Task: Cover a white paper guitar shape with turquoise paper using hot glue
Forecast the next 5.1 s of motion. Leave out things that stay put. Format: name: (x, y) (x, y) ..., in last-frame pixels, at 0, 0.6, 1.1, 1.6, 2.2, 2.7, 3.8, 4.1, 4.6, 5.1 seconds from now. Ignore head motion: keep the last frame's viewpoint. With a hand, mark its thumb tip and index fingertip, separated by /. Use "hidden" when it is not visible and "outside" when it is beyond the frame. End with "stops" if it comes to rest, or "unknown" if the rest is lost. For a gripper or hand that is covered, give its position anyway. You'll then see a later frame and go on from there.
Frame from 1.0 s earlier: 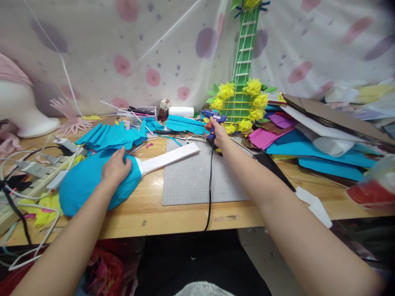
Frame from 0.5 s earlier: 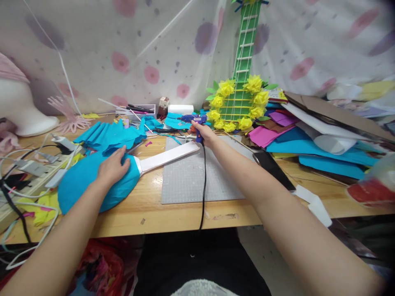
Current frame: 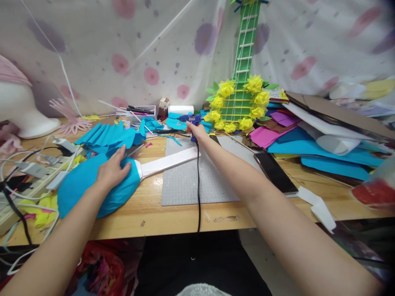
turquoise paper guitar shape with white neck: (107, 183) (116, 178) stops
blue hot glue gun: (194, 123) (178, 136) (160, 144) (159, 145) (164, 143) (172, 141) (178, 139) (181, 138) (194, 135) (203, 135)
left hand: (129, 162)/(123, 145) (137, 157)/(129, 139) (126, 151)/(129, 145) stops
right hand: (186, 121)/(187, 126) (172, 142)/(176, 145) (155, 153)/(161, 153) (152, 155)/(161, 154) (157, 152)/(164, 150) (167, 149)/(173, 149) (173, 147)/(180, 146) (177, 146)/(185, 148) (189, 143)/(195, 144) (198, 140)/(202, 144)

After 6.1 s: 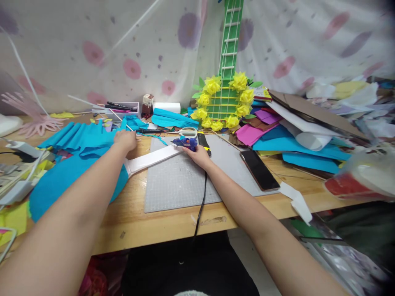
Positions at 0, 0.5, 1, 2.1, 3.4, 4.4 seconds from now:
blue hot glue gun: (188, 143) (193, 141) (193, 140) (179, 133) (195, 128) (199, 128)
left hand: (137, 141)/(135, 139) (131, 145)/(132, 142) (154, 134)/(157, 127) (160, 161)/(149, 149) stops
right hand: (182, 147)/(185, 149) (185, 144)/(187, 150) (185, 143)/(189, 150) (173, 140)/(181, 143) (190, 135)/(198, 138) (195, 136)/(203, 141)

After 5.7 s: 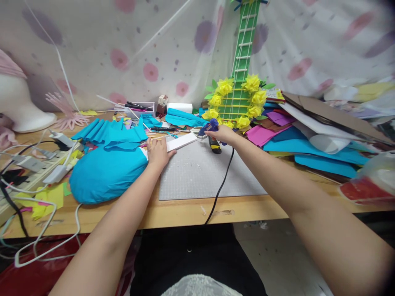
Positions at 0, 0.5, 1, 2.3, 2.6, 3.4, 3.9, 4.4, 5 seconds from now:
blue hot glue gun: (210, 127) (209, 128) (204, 130) (194, 131) (187, 132) (174, 136) (165, 141) (159, 142) (171, 138)
left hand: (176, 149)/(165, 138) (131, 146)/(127, 142) (128, 151)/(127, 147) stops
right hand: (205, 133)/(212, 139) (203, 134)/(211, 139) (199, 135)/(207, 140) (189, 138)/(195, 140) (183, 141)/(190, 142) (170, 146)/(177, 144) (160, 150)/(168, 151) (155, 152)/(162, 152) (166, 148)/(172, 147)

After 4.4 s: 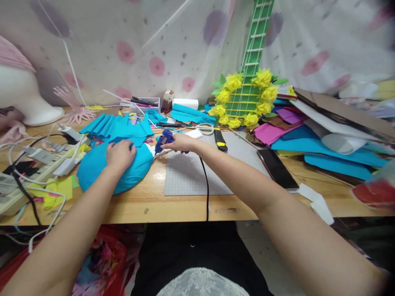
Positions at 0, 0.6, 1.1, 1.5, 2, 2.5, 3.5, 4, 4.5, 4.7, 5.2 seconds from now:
blue hot glue gun: (165, 137) (177, 134) (188, 130) (195, 128) (244, 126) (245, 138) stops
long turquoise paper strip: (130, 135) (130, 135) (130, 135) (130, 135) (130, 135) (130, 135) (161, 111) (166, 91) (150, 144) (149, 148) (147, 149)
left hand: (134, 146)/(134, 144) (134, 146)/(134, 144) (134, 146)/(133, 144) (134, 146)/(133, 144) (132, 149)/(124, 146) (119, 143)/(119, 140) (162, 122)/(154, 105) (126, 104)/(118, 97) (129, 143)/(118, 141) (133, 149)/(123, 148) (128, 150)/(118, 148)
right hand: (160, 147)/(167, 147) (172, 144)/(178, 143) (183, 139)/(189, 140) (191, 135)/(195, 136) (234, 130)/(238, 134) (245, 130)/(257, 122) (167, 106)/(166, 106) (212, 80)/(208, 85) (203, 127)/(204, 127) (200, 131)/(203, 129) (199, 133)/(201, 132)

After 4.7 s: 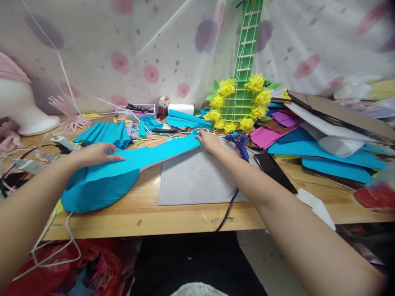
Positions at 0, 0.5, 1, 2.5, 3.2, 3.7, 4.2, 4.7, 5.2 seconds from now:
left hand: (126, 158)/(117, 156) (122, 159)/(112, 156) (119, 161)/(109, 159) (122, 164)/(112, 161) (123, 164)/(112, 164) (121, 161)/(111, 159) (121, 161)/(111, 159) (123, 164)/(112, 160) (122, 161)/(114, 156)
right hand: (196, 136)/(198, 134) (194, 138)/(197, 137) (192, 140)/(196, 138) (179, 153)/(179, 142) (168, 158)/(168, 146) (160, 163)/(162, 148) (152, 168)/(156, 152) (142, 174)/(146, 155) (139, 178)/(143, 156)

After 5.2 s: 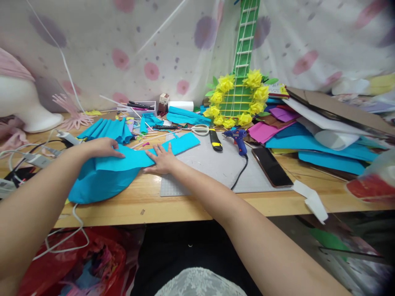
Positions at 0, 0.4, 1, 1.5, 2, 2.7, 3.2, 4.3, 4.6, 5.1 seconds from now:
turquoise paper guitar shape with white neck: (110, 180) (110, 180) (110, 180) (110, 180) (110, 180) (110, 180) (110, 180) (107, 172) (115, 165) (119, 165)
left hand: (125, 156)/(117, 152) (125, 157)/(116, 153) (133, 141)/(127, 139) (124, 139)/(122, 135) (108, 155)/(109, 150) (171, 155)/(165, 144) (169, 152)/(165, 144) (170, 154)/(165, 146) (180, 151)/(177, 140) (183, 152)/(181, 145)
right hand: (142, 172)/(145, 151) (139, 173)/(144, 150) (134, 177)/(141, 153) unknown

